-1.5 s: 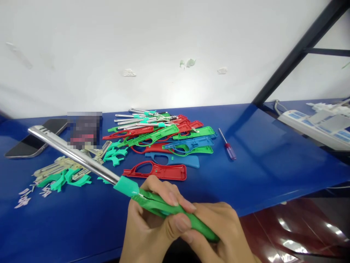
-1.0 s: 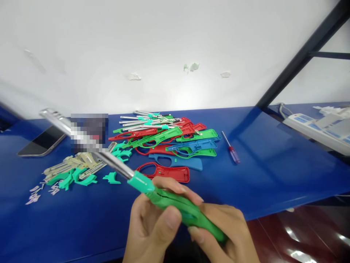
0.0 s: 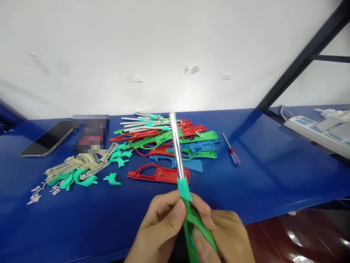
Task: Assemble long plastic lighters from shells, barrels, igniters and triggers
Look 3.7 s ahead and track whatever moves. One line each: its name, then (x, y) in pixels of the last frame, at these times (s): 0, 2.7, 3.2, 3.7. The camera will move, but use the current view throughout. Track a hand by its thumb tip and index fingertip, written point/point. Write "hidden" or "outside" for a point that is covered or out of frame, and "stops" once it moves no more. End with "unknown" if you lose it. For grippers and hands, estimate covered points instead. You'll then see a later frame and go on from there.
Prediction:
assembled green long lighter: (187, 203) (177, 193) (176, 200) (159, 196)
left hand: (188, 196)/(202, 216) (167, 174)/(172, 169) (165, 184)/(180, 197) (139, 181)/(146, 182)

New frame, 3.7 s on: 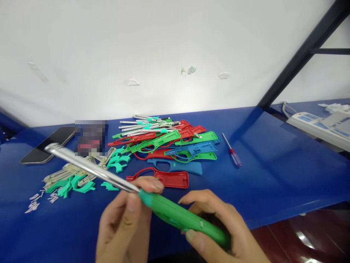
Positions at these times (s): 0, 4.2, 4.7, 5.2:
assembled green long lighter: (156, 202) (269, 146) (277, 147) (277, 147)
right hand: (182, 231)/(180, 204) (268, 154)/(259, 150) (210, 180)/(201, 170) (185, 192)/(174, 184)

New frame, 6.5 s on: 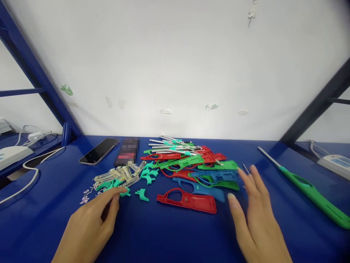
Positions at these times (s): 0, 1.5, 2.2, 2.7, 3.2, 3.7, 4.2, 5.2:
right hand: (231, 198)/(237, 171) (197, 154)/(196, 147) (197, 156)/(196, 148) (194, 156)/(194, 149) (194, 154)/(194, 148) (196, 149)/(197, 142) (195, 152)/(195, 144) (200, 152)/(201, 146)

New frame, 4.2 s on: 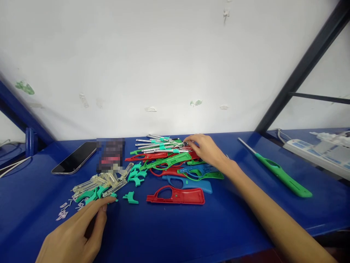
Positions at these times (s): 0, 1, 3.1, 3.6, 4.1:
red lighter shell half: (149, 156) (149, 156) (154, 156) (115, 173) (151, 259)
left hand: (104, 208)/(112, 197) (106, 206)/(114, 199) (144, 164)/(144, 155) (99, 184)/(105, 173) (129, 255)/(153, 243)

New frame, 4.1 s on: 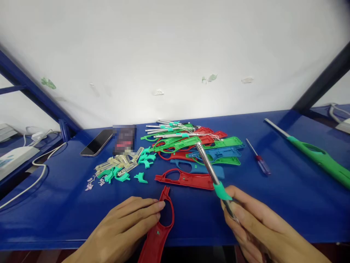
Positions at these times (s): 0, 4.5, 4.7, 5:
red lighter shell half: (157, 230) (173, 175) stops
left hand: (140, 223)/(160, 217) (149, 215)/(172, 216) unknown

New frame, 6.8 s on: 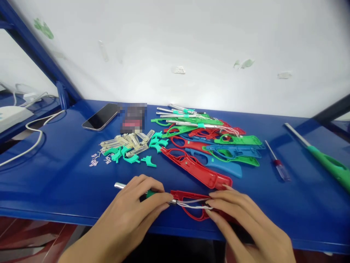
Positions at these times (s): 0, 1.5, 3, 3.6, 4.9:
red lighter shell half: (205, 205) (207, 206) (207, 209) (208, 211) (210, 208)
teal plastic trigger: (148, 161) (148, 161) (148, 161) (150, 164) (191, 198)
left hand: (161, 199)/(173, 200) (164, 197)/(175, 196) (160, 197)/(174, 193) (150, 163)/(153, 163) (199, 198)/(192, 199)
right hand: (219, 211)/(208, 206) (222, 202)/(220, 205) (219, 208)/(221, 210) (220, 205)/(218, 209) (218, 208)/(220, 211)

